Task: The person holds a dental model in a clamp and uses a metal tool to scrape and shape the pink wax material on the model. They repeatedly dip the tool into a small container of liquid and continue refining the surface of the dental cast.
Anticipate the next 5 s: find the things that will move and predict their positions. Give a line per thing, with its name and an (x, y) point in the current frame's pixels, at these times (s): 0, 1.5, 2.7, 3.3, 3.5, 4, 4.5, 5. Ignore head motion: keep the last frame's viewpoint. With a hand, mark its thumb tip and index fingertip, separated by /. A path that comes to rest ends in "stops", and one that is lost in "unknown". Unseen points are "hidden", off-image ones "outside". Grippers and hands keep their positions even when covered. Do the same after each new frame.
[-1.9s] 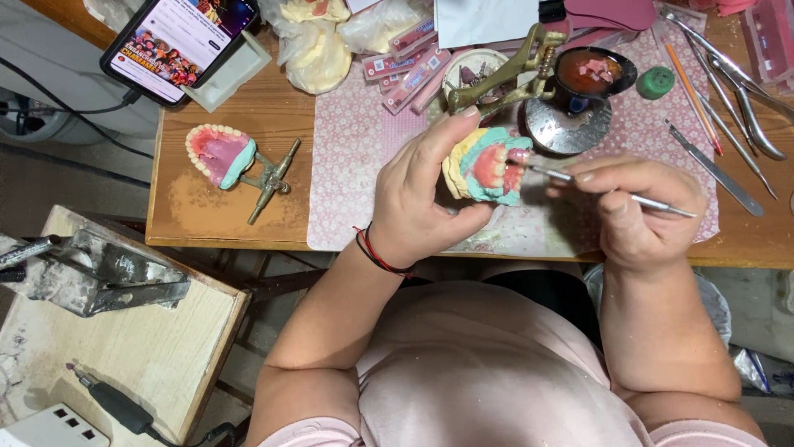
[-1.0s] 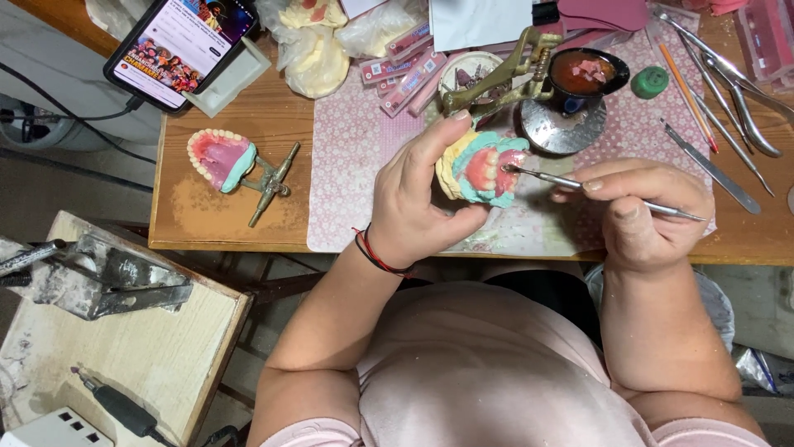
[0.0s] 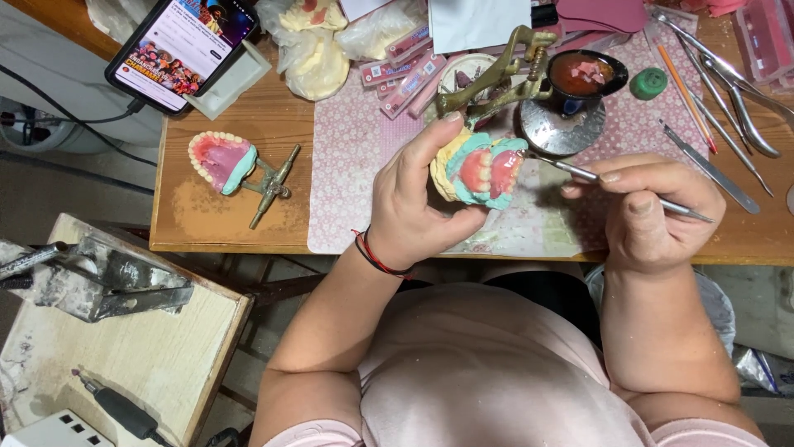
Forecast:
dental model in brass articulator clamp: (478, 159) (475, 153) (472, 150) (472, 149) (472, 148) (470, 148) (471, 146) (463, 139)
metal wax spatula: (618, 186) (684, 114) (593, 209) (594, 211) (597, 211) (592, 216) (646, 195) (676, 126)
left hand: (479, 196)/(449, 127) (476, 192)/(442, 122) (476, 198)/(437, 127) (479, 198)/(434, 123) (482, 195)/(435, 123) (484, 195)/(433, 122) (490, 196)/(438, 117) (489, 186)/(430, 125)
right hand: (631, 195)/(609, 182) (725, 109)/(684, 105) (614, 223)/(577, 208) (620, 224)/(583, 210) (619, 225)/(585, 213) (617, 230)/(583, 218) (651, 201)/(623, 186) (681, 102)/(641, 109)

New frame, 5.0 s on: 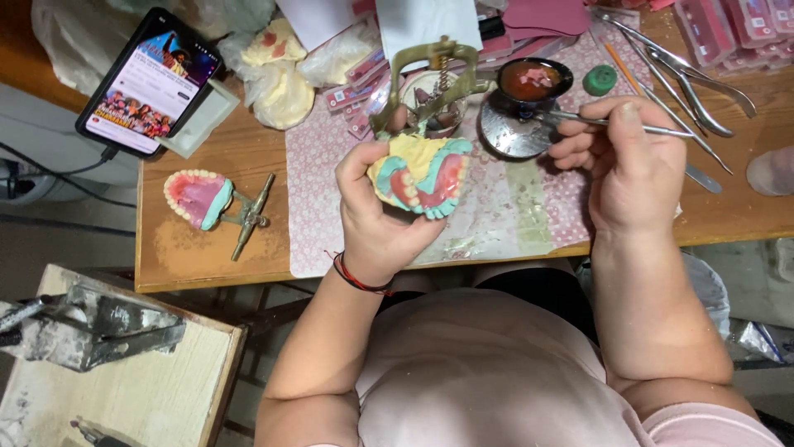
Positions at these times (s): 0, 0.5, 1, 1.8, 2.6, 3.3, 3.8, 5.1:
dental model in brass articulator clamp: (421, 159) (421, 157) (419, 159) (419, 160) (427, 159) (432, 164) (437, 169) (445, 175)
metal wax spatula: (620, 125) (601, 115) (602, 189) (594, 149) (599, 151) (600, 183) (541, 216) (563, 196)
round metal alcohol burner: (517, 128) (523, 123) (513, 151) stops
left hand: (453, 201)/(387, 150) (459, 200)/(392, 157) (458, 197)/(389, 153) (455, 198)/(388, 144) (457, 203)/(401, 155) (450, 205)/(402, 153) (448, 212)/(406, 152) (441, 210)/(426, 155)
right hand: (619, 104)/(588, 112) (615, 84)/(594, 107) (615, 162)/(591, 188) (613, 135)/(579, 141) (609, 141)/(582, 145) (603, 180)/(578, 174) (552, 223)/(524, 214) (555, 199)/(529, 187)

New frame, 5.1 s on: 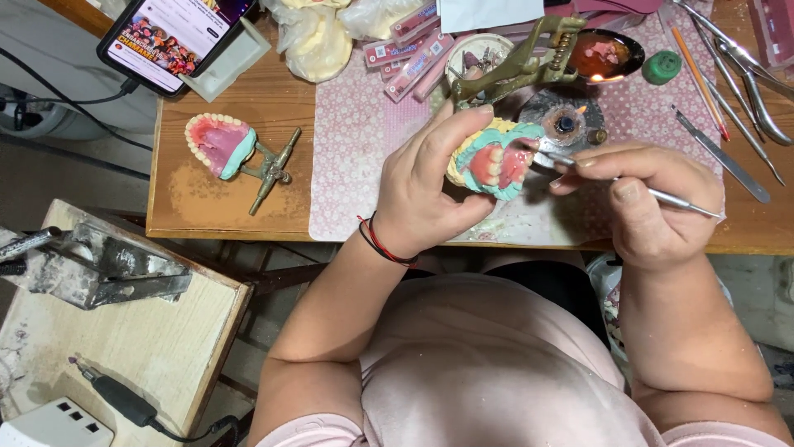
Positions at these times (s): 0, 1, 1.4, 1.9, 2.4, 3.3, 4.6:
dental model in brass articulator clamp: (493, 147) (479, 137) (490, 145) (495, 152) (494, 150) (485, 143) (481, 139)
metal wax spatula: (623, 181) (698, 97) (683, 132) (611, 179) (606, 191) (616, 196) (604, 202)
left hand: (479, 185)/(478, 120) (472, 178)/(451, 106) (474, 187)/(471, 118) (471, 189)/(483, 124) (473, 187)/(477, 125) (487, 181)/(457, 119) (496, 189)/(446, 113)
right hand: (615, 183)/(584, 169) (716, 81)/(683, 82) (703, 121)/(667, 118) (617, 182)/(592, 169) (611, 200)/(583, 188) (623, 207)/(594, 194) (619, 218)/(593, 206)

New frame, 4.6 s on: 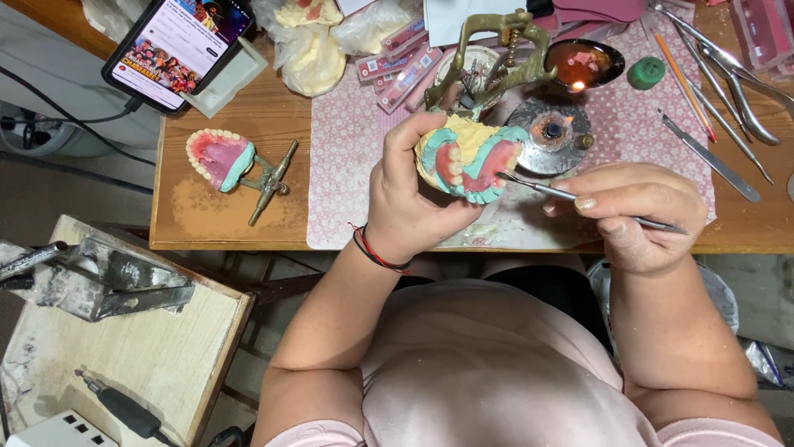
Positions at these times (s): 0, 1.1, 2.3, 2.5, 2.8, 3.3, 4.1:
metal wax spatula: (592, 204) (657, 175) (611, 167) (603, 173) (595, 169) (588, 188) (590, 202)
left hand: (486, 193)/(434, 121) (483, 190)/(435, 114) (474, 188)/(456, 117) (473, 187)/(455, 117) (472, 190)/(457, 118) (480, 191)/(456, 133) (483, 181)/(437, 136)
right hand: (606, 219)/(581, 207) (659, 182)/(635, 167) (628, 173)/(600, 164) (624, 176)/(596, 166) (614, 183)/(584, 166) (605, 202)/(574, 182) (606, 221)/(573, 201)

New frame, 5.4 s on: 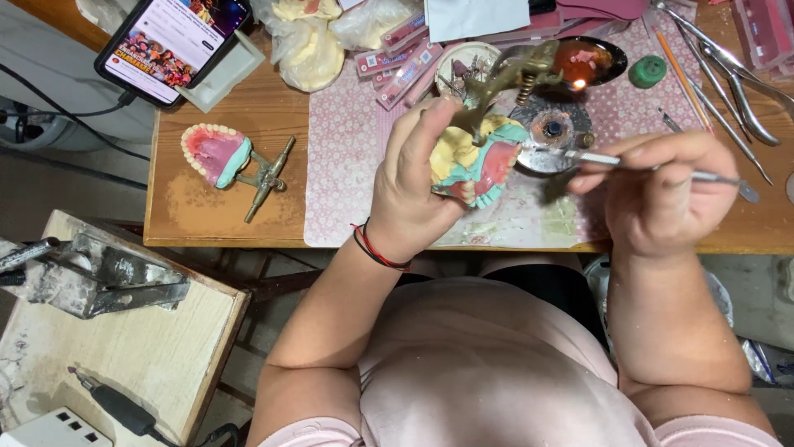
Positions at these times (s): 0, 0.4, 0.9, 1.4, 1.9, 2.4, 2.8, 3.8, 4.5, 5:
dental model in brass articulator clamp: (475, 149) (480, 151) (471, 147) (460, 143) (458, 138) stops
metal wax spatula: (633, 164) (587, 188) (577, 209) (576, 217) (673, 102) (682, 122) (569, 197) (563, 204) (575, 209) (554, 227)
left hand: (470, 170)/(442, 108) (479, 173)/(454, 112) (483, 177)/(429, 109) (482, 179)/(408, 106) (478, 169)/(403, 93) (483, 175)/(405, 90) (472, 171)/(412, 95) (481, 175)/(411, 95) (486, 171)/(424, 109) (485, 176)/(413, 104)
right hand: (665, 168)/(632, 158) (593, 201)/(574, 190) (592, 232)/(563, 208) (585, 238)/(561, 215) (701, 108)/(673, 102) (706, 113)/(666, 108) (595, 210)/(567, 193) (587, 221)/(558, 200) (587, 226)/(564, 206) (567, 253)/(547, 223)

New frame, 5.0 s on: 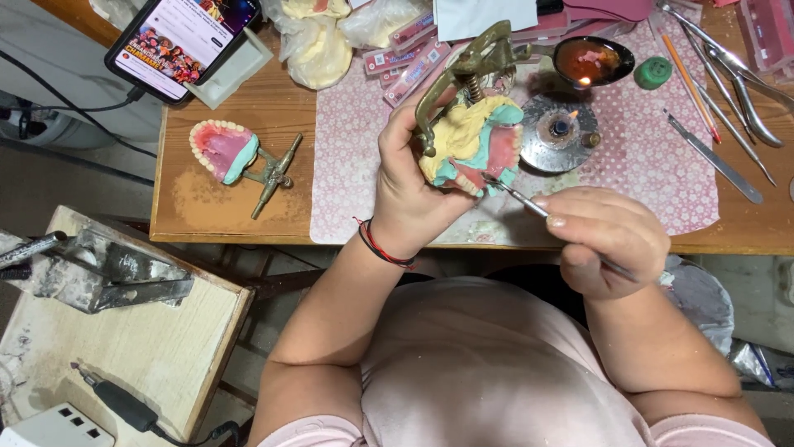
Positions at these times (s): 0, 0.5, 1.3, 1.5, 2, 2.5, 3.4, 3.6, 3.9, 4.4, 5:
dental model in brass articulator clamp: (470, 135) (467, 135) (465, 133) (465, 134) (466, 134) (466, 130) (471, 129) (471, 129) (468, 129) (423, 160) (362, 226)
metal wax spatula: (560, 226) (550, 228) (575, 221) (580, 220) (618, 211) (657, 130) (710, 110) (713, 110) (732, 122) (664, 159) (632, 144)
left hand: (491, 176)/(421, 103) (496, 179)/(418, 98) (484, 168)/(410, 95) (485, 171)/(413, 95) (488, 173)/(409, 87) (483, 183)/(410, 82) (493, 181)/(419, 78) (493, 182)/(419, 77) (486, 179)/(416, 79) (451, 203)/(368, 118) (407, 276)/(310, 185)
right hand: (573, 252)/(552, 222) (564, 256)/(546, 228) (585, 247)/(565, 222) (589, 247)/(571, 221) (616, 223)/(598, 199) (686, 113)/(653, 124) (726, 98)/(710, 99) (728, 104)/(714, 102) (747, 114)/(736, 110) (670, 160)/(670, 150) (649, 153)/(655, 133)

